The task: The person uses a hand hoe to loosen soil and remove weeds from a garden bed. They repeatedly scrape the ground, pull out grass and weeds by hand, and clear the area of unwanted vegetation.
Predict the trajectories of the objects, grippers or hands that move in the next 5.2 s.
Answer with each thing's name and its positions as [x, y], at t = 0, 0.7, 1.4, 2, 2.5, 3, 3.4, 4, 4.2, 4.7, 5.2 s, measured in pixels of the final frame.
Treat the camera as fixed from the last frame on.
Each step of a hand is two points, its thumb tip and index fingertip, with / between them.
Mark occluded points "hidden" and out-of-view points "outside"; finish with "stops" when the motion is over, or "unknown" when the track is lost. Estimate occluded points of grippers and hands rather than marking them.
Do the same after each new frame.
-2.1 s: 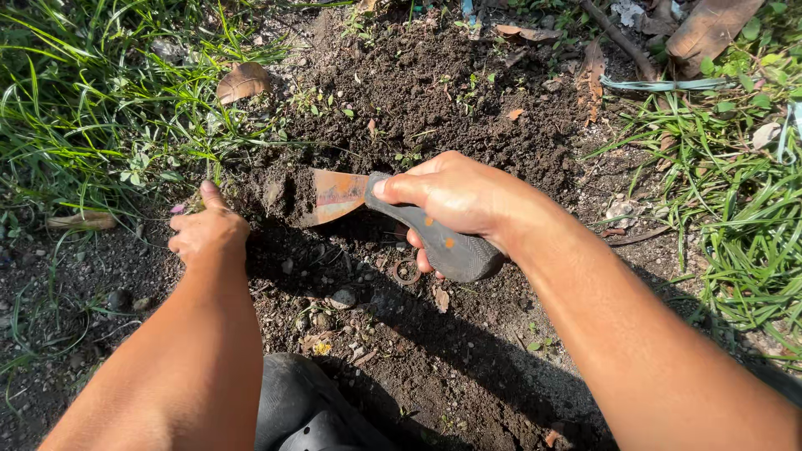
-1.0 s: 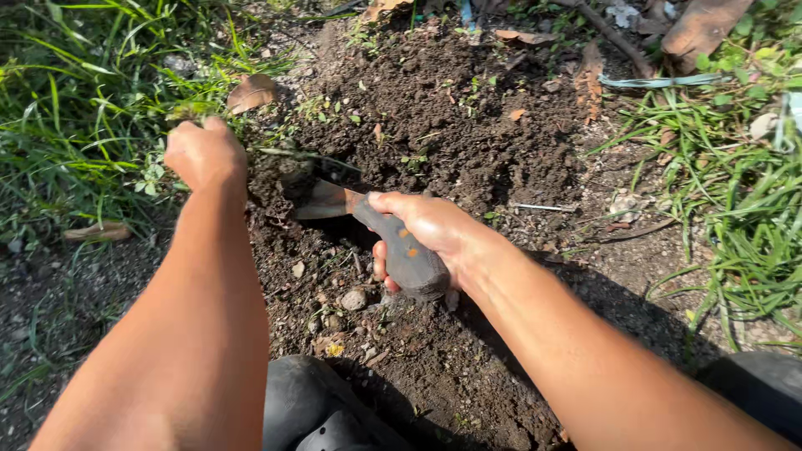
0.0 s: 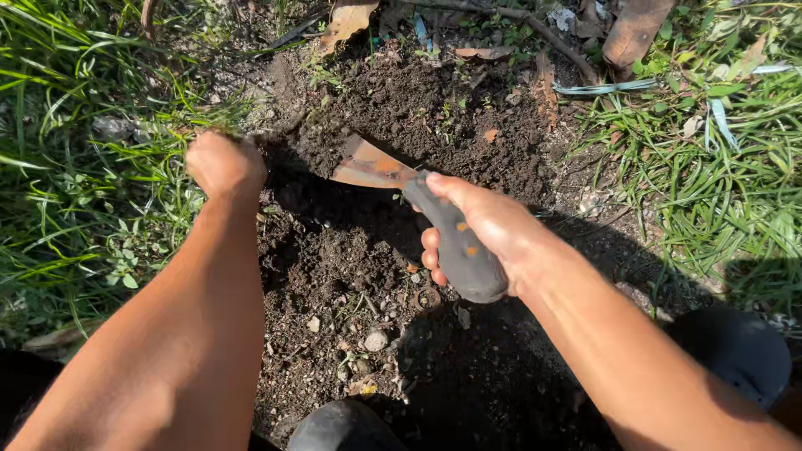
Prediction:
rusty scraper with grey handle: [426, 204] [338, 234] [224, 275] [205, 294] [213, 309] [171, 325] [175, 313] [269, 243] [268, 228] [216, 245] [244, 211]
large bunch of grass and weeds: [221, 132] [183, 182] [121, 234] [99, 238] [122, 246] [94, 268] [72, 263] [99, 211] [105, 213] [98, 227] [82, 270]
left hand: [255, 133]/[231, 150] [197, 204]/[190, 197] [131, 252]/[126, 255] [112, 259]/[106, 260] [88, 259]/[88, 272] [79, 271]/[78, 285] [119, 256]/[39, 270] [101, 221]/[91, 234] [105, 225]/[91, 232] [104, 243]/[101, 256] [81, 274]/[66, 294]
right hand: [432, 175]/[417, 207] [347, 217]/[343, 250] [235, 259]/[248, 283] [207, 275]/[213, 301] [182, 289]/[192, 302] [150, 301]/[174, 316] [167, 279]/[172, 304] [264, 220]/[278, 253] [258, 203]/[280, 231] [210, 230]/[227, 249] [241, 187]/[249, 211]

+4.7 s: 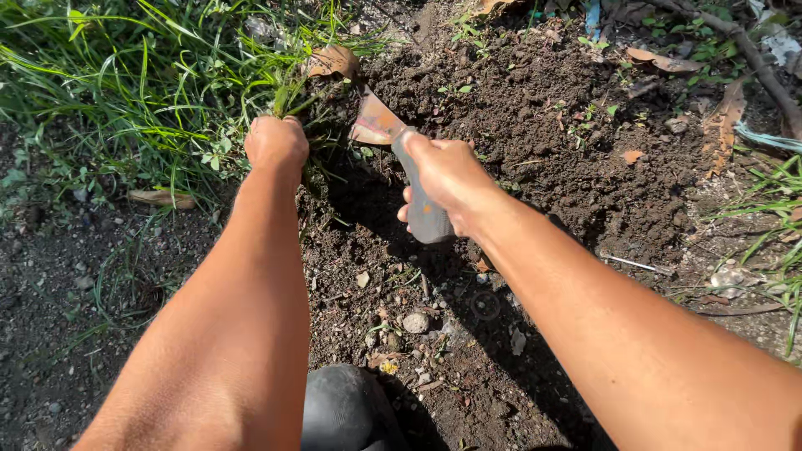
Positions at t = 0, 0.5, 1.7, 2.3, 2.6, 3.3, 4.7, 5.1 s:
rusty scraper with grey handle: [403, 154] [460, 129] [465, 83] [415, 99] [357, 125] [412, 131] [416, 93] [419, 97]
large bunch of grass and weeds: [291, 106] [276, 135] [325, 30] [300, 54] [292, 55] [288, 85] [349, 5] [326, 15]
left hand: [292, 121]/[281, 132] [276, 138]/[257, 150] [295, 61]/[295, 58] [310, 92]/[285, 67] [290, 83]/[279, 80] [283, 101]/[267, 114] [334, 8]/outside [327, 39]/[306, 8]
right hand: [410, 138]/[406, 163] [477, 104]/[457, 132] [476, 59]/[456, 97] [426, 64]/[413, 107] [360, 83]/[364, 126] [412, 104]/[403, 132] [434, 74]/[425, 94] [414, 81]/[411, 110]

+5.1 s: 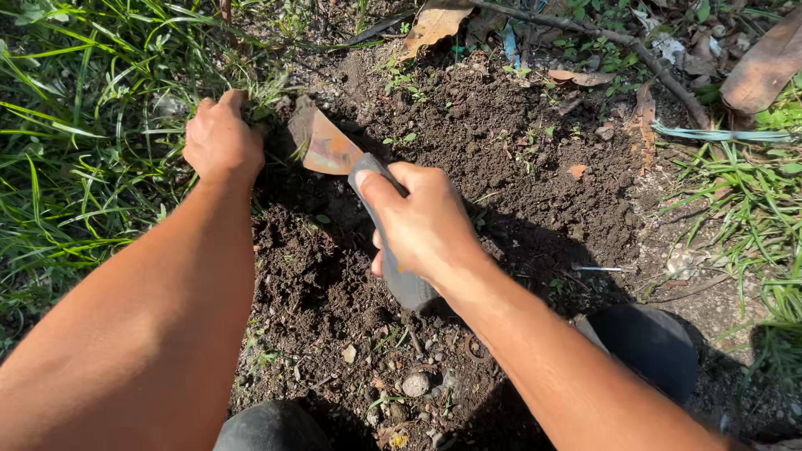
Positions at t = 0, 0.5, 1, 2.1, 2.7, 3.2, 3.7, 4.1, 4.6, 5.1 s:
rusty scraper with grey handle: [366, 188] [303, 174] [369, 182] [390, 193] [355, 188] [313, 249] [292, 277] [341, 197] [388, 200] [237, 287]
large bunch of grass and weeds: [257, 103] [220, 77] [175, 113] [253, 153] [156, 214] [194, 242] [164, 244] [180, 211] [235, 153] [152, 221]
left hand: [264, 126]/[235, 101] [207, 110]/[200, 100] [180, 119]/[176, 128] [223, 134]/[240, 140] [129, 202]/[101, 226] [207, 243]/[165, 235] [167, 257]/[162, 251] [183, 216]/[167, 222] [234, 179]/[206, 168] [174, 236]/[142, 232]
right hand: [357, 177]/[362, 200] [296, 186]/[321, 178] [360, 176]/[369, 202] [385, 185]/[388, 206] [356, 178]/[359, 203] [299, 231]/[312, 252] [295, 252]/[296, 276] [333, 179]/[338, 197] [378, 179]/[377, 203] [201, 260]/[247, 283]

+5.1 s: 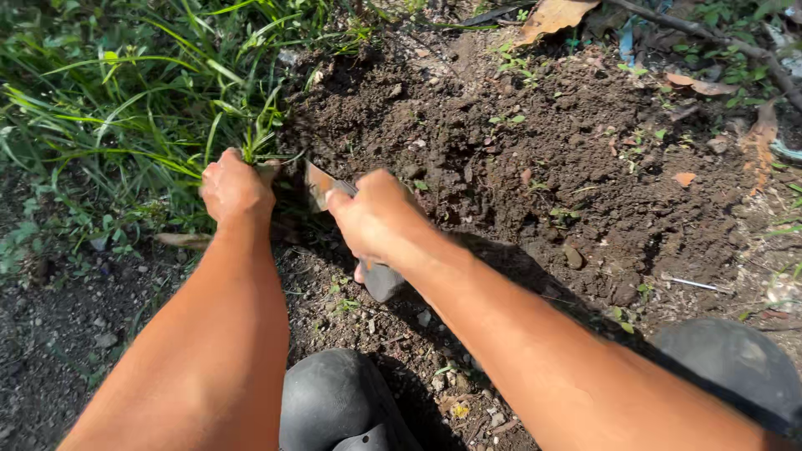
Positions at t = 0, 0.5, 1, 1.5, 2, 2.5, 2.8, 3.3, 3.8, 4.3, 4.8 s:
rusty scraper with grey handle: [346, 213] [356, 210] [358, 224] [356, 185] [364, 197] [353, 194] [382, 178] [360, 197] [351, 229] [343, 203] [330, 258]
large bunch of grass and weeds: [254, 153] [226, 178] [243, 176] [240, 179] [239, 146] [288, 127] [242, 102] [209, 163] [226, 187] [221, 198] [231, 200]
left hand: [269, 171]/[244, 161] [224, 186]/[192, 190] [234, 201]/[215, 213] [236, 188]/[220, 204] [243, 154]/[222, 148] [266, 136]/[253, 123] [218, 111]/[200, 118] [204, 152]/[179, 152] [229, 194]/[213, 183] [221, 192]/[199, 198] [227, 207]/[206, 199]
right hand: [327, 179]/[351, 214] [353, 188]/[350, 212] [369, 201]/[362, 223] [352, 162]/[349, 181] [366, 174]/[364, 203] [339, 162]/[341, 187] [375, 151]/[362, 177] [359, 173]/[354, 195] [362, 208]/[360, 234] [342, 184]/[345, 209] [325, 234]/[325, 256]

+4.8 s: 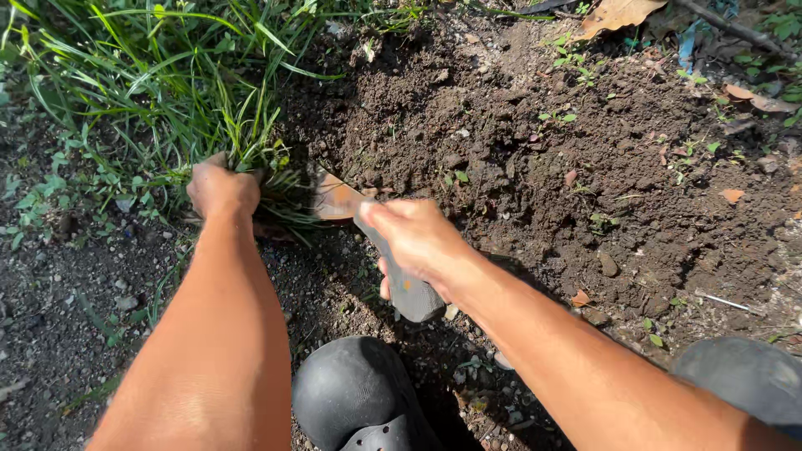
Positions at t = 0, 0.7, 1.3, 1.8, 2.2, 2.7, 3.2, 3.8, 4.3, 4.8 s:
rusty scraper with grey handle: [371, 227] [344, 195] [359, 203] [385, 208] [431, 184] [445, 151] [534, 136] outside outside outside
large bunch of grass and weeds: [254, 160] [245, 134] [260, 130] [246, 116] [234, 87] [280, 105] [364, 56] outside outside outside
left hand: [251, 167]/[228, 157] [271, 139]/[230, 141] [282, 151]/[238, 157] [259, 138]/[231, 142] [218, 52]/[221, 62] [271, 84]/[287, 87] [337, 24]/[335, 51] outside outside outside
right hand: [369, 202]/[365, 224] [354, 177]/[344, 200] [345, 188]/[349, 208] [386, 187]/[382, 217] [431, 166]/[424, 192] [443, 151]/[440, 164] [518, 150]/[532, 159] outside outside outside

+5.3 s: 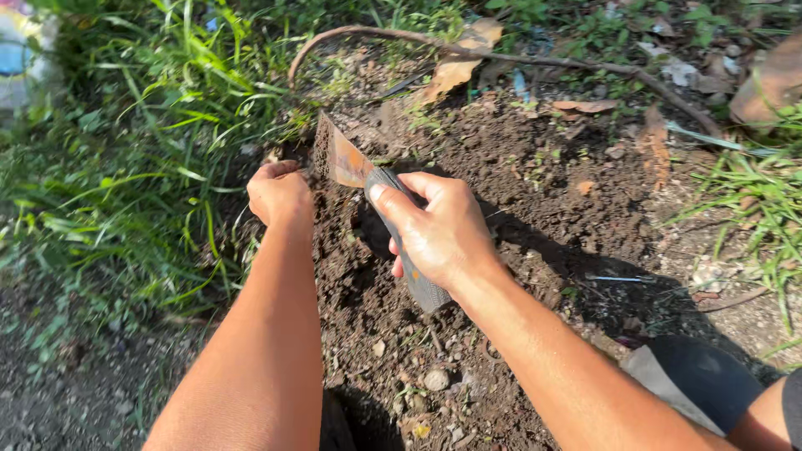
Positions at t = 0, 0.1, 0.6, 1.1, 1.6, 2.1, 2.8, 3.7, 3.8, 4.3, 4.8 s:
rusty scraper with grey handle: [380, 195] [356, 218] [321, 262] [309, 250] [268, 272] [252, 299] [231, 325] [250, 277] [250, 269] [241, 242] [245, 243]
small grass tuft with roots: hidden hidden [177, 259] [177, 259] [177, 259] [164, 261] [144, 273] [96, 228] [84, 203] [170, 188] [145, 189]
left hand: [293, 180]/[293, 166] [264, 191]/[257, 184] [285, 211]/[284, 202] [259, 247]/[262, 244] [188, 271]/[162, 259] [196, 282]/[190, 278] [165, 280]/[175, 292] [126, 227]/[121, 229] [126, 208]/[117, 206] [208, 214]/[198, 199] [201, 206]/[182, 203]
right hand: [373, 187]/[371, 196] [345, 211]/[347, 218] [321, 244]/[319, 261] [306, 231]/[311, 247] [257, 261]/[273, 278] [240, 283]/[255, 302] [223, 329]/[242, 305] [247, 262]/[256, 285] [248, 253]/[259, 275] [233, 254]/[241, 259] [223, 227]/[248, 223]

